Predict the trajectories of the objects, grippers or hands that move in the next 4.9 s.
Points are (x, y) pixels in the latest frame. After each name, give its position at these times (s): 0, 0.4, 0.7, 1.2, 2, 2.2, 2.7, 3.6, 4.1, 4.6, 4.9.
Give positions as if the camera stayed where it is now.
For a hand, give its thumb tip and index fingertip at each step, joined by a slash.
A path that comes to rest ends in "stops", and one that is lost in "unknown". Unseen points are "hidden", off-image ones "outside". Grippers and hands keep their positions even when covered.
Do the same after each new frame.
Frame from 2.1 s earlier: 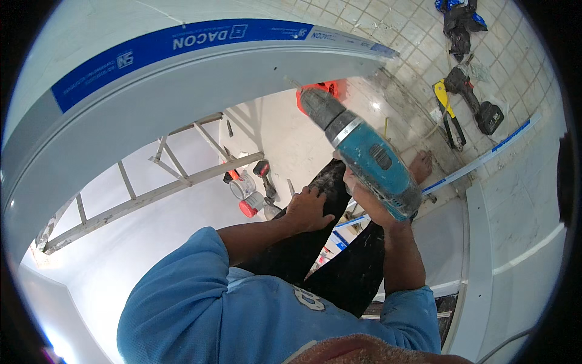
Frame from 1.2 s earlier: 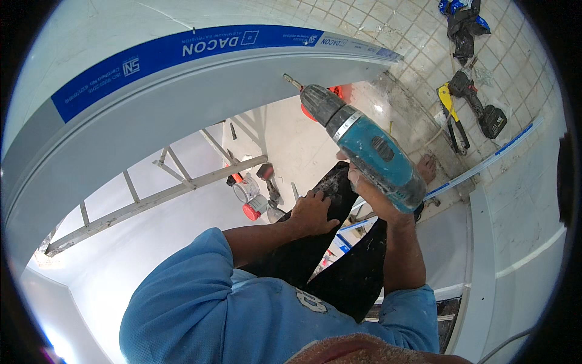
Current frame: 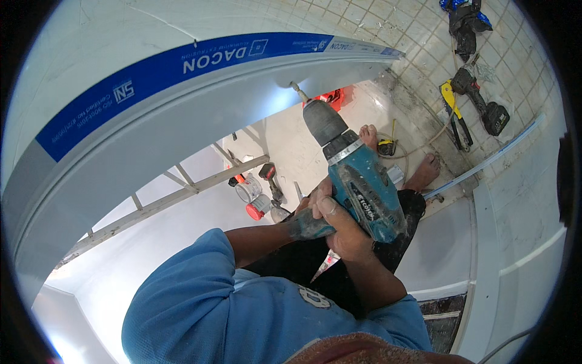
teal cordless drill: (356, 180) (389, 148) (395, 148) (385, 154) (355, 182) (370, 174) (411, 172) (452, 139) (450, 139) (450, 145) (450, 145)
right hand: (321, 206)/(322, 194) (377, 174)/(381, 138) (373, 180)/(366, 149) (371, 165)/(371, 131) (330, 195)/(356, 145) (337, 190)/(356, 147) (381, 181)/(391, 160) (448, 153)/(467, 137) (447, 153)/(464, 138) (404, 104)/(422, 87) (312, 74)/(327, 37)

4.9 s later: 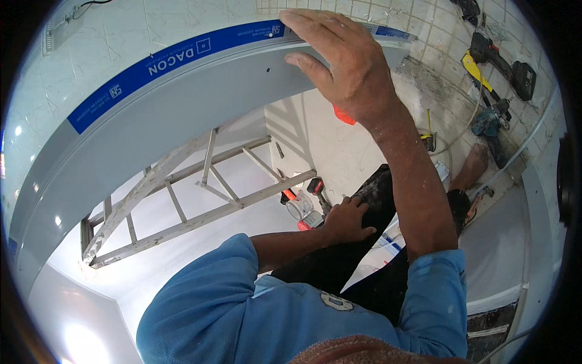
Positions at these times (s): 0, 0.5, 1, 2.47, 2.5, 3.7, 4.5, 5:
black impact driver: (497, 60) (497, 60) (497, 60) (497, 60) (497, 60) (494, 61) (426, 129) (412, 119)
small silver screw: hidden hidden hidden hidden hidden hidden (367, 69) (351, 69)
left hand: (372, 231)/(364, 206) (371, 231)/(364, 205) (371, 229)/(365, 204) (367, 239)/(358, 214) (368, 237)/(360, 211) (378, 231)/(369, 209) (364, 73)/(378, 65) (351, 75)/(363, 67)
right hand: (294, 60)/(288, 21) (287, 81)/(281, 53) (289, 82)/(281, 55) (488, 105)/(495, 97) (492, 105)/(499, 98) (494, 63)/(494, 43) (400, 140)/(406, 125) (390, 134)/(391, 117)

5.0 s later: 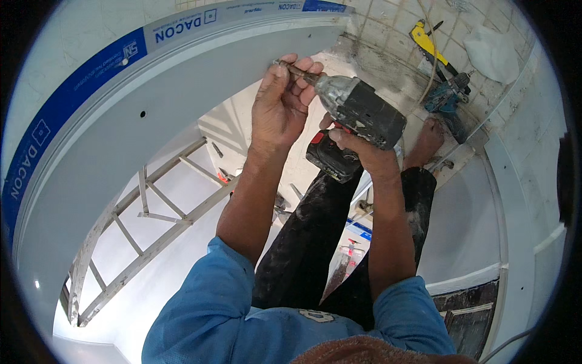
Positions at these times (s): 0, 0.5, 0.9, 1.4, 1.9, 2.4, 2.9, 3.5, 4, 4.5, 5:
black impact driver: (358, 114) (360, 113) (358, 114) (353, 128) (339, 158) (338, 154) (338, 155) (344, 148) (340, 142) (325, 146) (337, 135)
small silver screw: (275, 62) (267, 56) (261, 57) (241, 68) (187, 93) (211, 82) (207, 82) (208, 82) (202, 85) (200, 84) (229, 78)
left hand: (275, 69)/(290, 56) (266, 65)/(285, 48) (258, 68)/(277, 48) (238, 80)/(258, 55) (191, 111)/(209, 75) (210, 97)/(230, 67) (205, 95)/(227, 67) (207, 94)/(228, 68) (201, 99)/(221, 79) (195, 98)/(213, 78) (229, 88)/(246, 72)
right hand: (331, 135)/(330, 113) (331, 135)/(330, 107) (329, 138)/(327, 114) (321, 153)/(321, 130) (298, 183)/(303, 147) (300, 178)/(296, 154) (301, 177)/(297, 151) (315, 168)/(306, 142) (311, 167)/(308, 137) (304, 176)/(310, 136) (318, 155)/(329, 122)

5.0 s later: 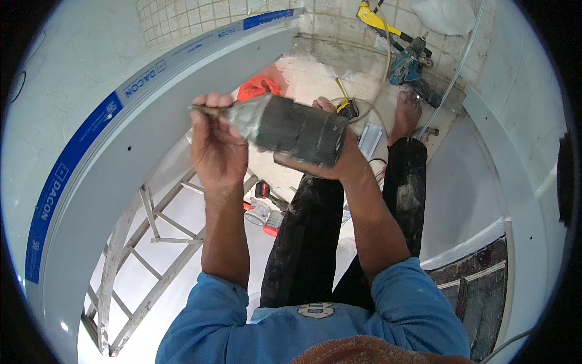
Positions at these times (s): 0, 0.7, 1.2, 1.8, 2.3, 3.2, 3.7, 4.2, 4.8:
black impact driver: (289, 130) (337, 64) (335, 61) stops
left hand: (192, 116)/(202, 99) (293, 41)/(298, 40) (287, 42)/(294, 39) (288, 42)/(295, 40) (287, 42)/(294, 39) (298, 43)/(306, 39) (300, 42)/(308, 41) (302, 44)/(310, 41) (303, 45)/(299, 38)
right hand: (282, 152)/(284, 121) (322, 76)/(317, 65) (320, 74)/(315, 65) (320, 74)/(315, 64) (321, 73)/(315, 65) (319, 74)/(319, 69) (320, 72)/(320, 69) (319, 73)/(319, 70) (315, 72)/(315, 69)

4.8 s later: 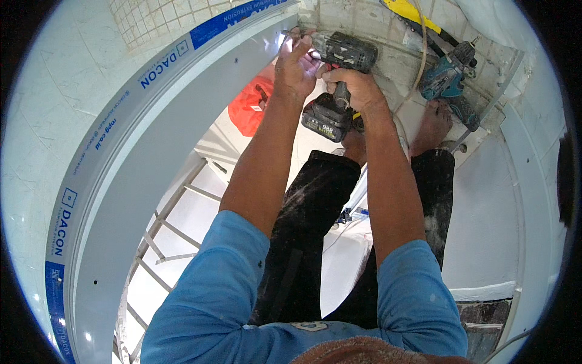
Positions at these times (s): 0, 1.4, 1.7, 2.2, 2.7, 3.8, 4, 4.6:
teal cordless drill: (445, 76) (445, 76) (445, 76) (445, 76) (445, 76) (424, 108) (376, 75) (352, 56)
black impact driver: (346, 56) (349, 43) (349, 45) (358, 47) (398, 32) (490, 16) stops
left hand: (306, 37)/(301, 26) (301, 37)/(296, 29) (301, 37)/(296, 31) (300, 36)/(297, 30) (328, 18)/(346, 23) (430, 73)/(411, 70) (336, 29)/(360, 35) (315, 23)/(329, 29)
right hand: (324, 74)/(324, 69) (334, 59)/(335, 58) (333, 59)/(334, 57) (341, 62)/(340, 60) (373, 54)/(384, 37) (423, 127)/(443, 77) (364, 101)/(367, 69) (340, 75)/(337, 67)

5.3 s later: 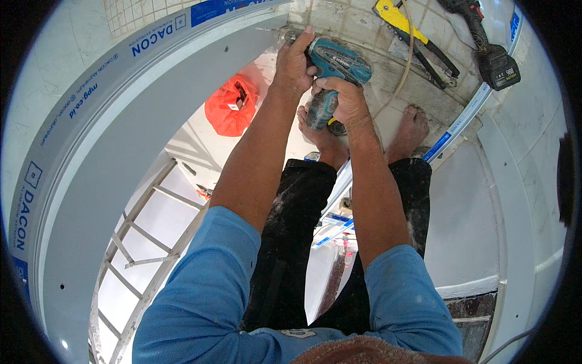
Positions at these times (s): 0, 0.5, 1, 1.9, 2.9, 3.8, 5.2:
teal cordless drill: (335, 64) (340, 54) (341, 48) (333, 52) (321, 72) (325, 77) outside
left hand: (305, 29)/(320, 38) (302, 22)/(318, 24) (305, 18)/(317, 25) (298, 20)/(312, 25) (301, 33)/(307, 38) (314, 41)/(310, 48) (317, 47)/(313, 47)
right hand: (321, 82)/(318, 73) (320, 65)/(322, 59) (322, 52)/(321, 49) (311, 60)/(313, 57) (297, 76)/(300, 71) (312, 74)/(310, 73) (394, 24)/outside

